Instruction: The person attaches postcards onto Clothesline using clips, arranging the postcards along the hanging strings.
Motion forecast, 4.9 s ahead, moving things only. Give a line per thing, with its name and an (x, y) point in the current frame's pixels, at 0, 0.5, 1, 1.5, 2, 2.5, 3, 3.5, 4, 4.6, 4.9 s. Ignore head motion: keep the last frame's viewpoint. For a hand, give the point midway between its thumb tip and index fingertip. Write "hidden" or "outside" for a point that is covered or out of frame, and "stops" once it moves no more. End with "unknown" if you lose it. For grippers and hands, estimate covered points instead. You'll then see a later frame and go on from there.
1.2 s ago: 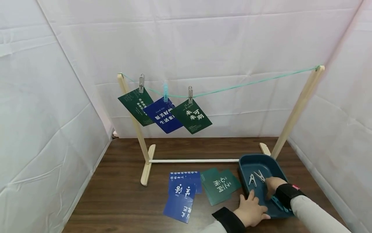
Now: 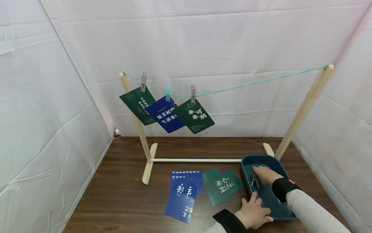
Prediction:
blue postcard with large 生活 lettering: (181, 201) (181, 201) (181, 201) (184, 204) (184, 203) (182, 195) (182, 177) (189, 167) (194, 170) (199, 164) (203, 159)
turquoise clothespin: hidden (249, 164) (246, 154) (222, 160) (220, 160) (218, 159) (219, 160) (220, 157) (223, 155) (228, 159) (233, 157)
left hand: (271, 213) (269, 206) (224, 191) (188, 179) (183, 180) (183, 171) (182, 162) (188, 157) (185, 149) (185, 159) (190, 162)
right hand: (254, 172) (248, 163) (243, 152) (220, 157) (217, 154) (215, 153) (216, 156) (219, 153) (221, 152) (225, 154) (229, 152)

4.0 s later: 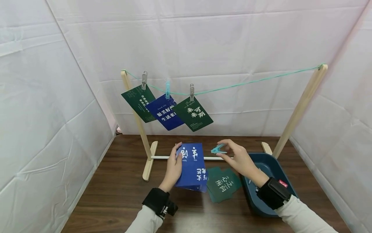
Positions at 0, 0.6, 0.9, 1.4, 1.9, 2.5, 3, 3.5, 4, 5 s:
blue postcard with large 生活 lettering: (191, 165) (196, 160) (201, 155) (208, 155) (214, 158) (215, 158) (221, 164) (221, 140) (214, 118) hidden
turquoise clothespin: (218, 150) (222, 153) (227, 151) (231, 153) (235, 149) (241, 130) (247, 119) (239, 98) (228, 78) hidden
left hand: (184, 146) (184, 155) (188, 158) (192, 154) (203, 160) (202, 153) (210, 159) (208, 140) (206, 125) unknown
right hand: (219, 149) (222, 151) (227, 149) (231, 152) (236, 147) (244, 127) (243, 110) (240, 91) (228, 77) unknown

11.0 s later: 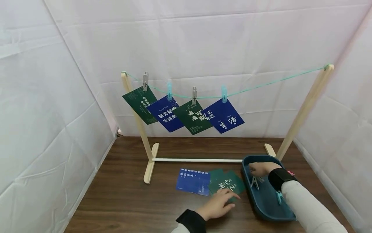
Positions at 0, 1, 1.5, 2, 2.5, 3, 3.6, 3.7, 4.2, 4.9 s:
blue postcard with columns of small text: (194, 182) (196, 182) (191, 178) (192, 169) (194, 180) (204, 178) (245, 129) (248, 126) (249, 114) (248, 113)
grey clothespin: (252, 169) (221, 180) (226, 188) (222, 187) (217, 182) (230, 161) (265, 111) (266, 102) (260, 77) (254, 82)
left hand: (236, 197) (195, 176) (188, 174) (186, 168) (193, 155) (207, 161) (232, 127) (234, 122) (236, 110) (234, 110)
right hand: (248, 169) (219, 180) (220, 189) (216, 187) (218, 190) (230, 169) (256, 108) (256, 101) (260, 73) (253, 74)

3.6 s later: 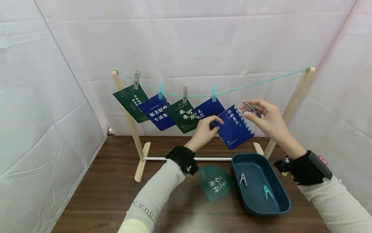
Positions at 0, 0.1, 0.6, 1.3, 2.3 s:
blue postcard with columns of small text: (234, 127) (236, 124) (237, 113) stops
grey clothespin: (251, 109) (251, 101) (247, 78) (241, 83) (238, 88)
left hand: (221, 126) (224, 121) (225, 110) (224, 109) (221, 112)
right hand: (243, 107) (243, 100) (247, 74) (241, 75) (236, 81)

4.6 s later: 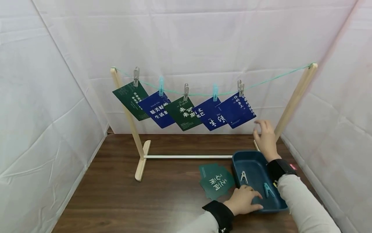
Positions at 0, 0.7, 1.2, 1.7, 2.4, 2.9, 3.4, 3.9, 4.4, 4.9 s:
grey clothespin: (244, 177) (244, 177) (243, 176) (242, 177) (241, 176) (243, 169) (241, 159) (225, 140) (214, 142) (222, 142)
left hand: (261, 199) (260, 208) (260, 209) (260, 209) (259, 209) (262, 209) (255, 189) (217, 173) (212, 172) (211, 174)
right hand: (254, 125) (240, 165) (239, 170) (239, 173) (243, 180) (244, 171) (239, 159) (222, 143) (211, 144) (218, 142)

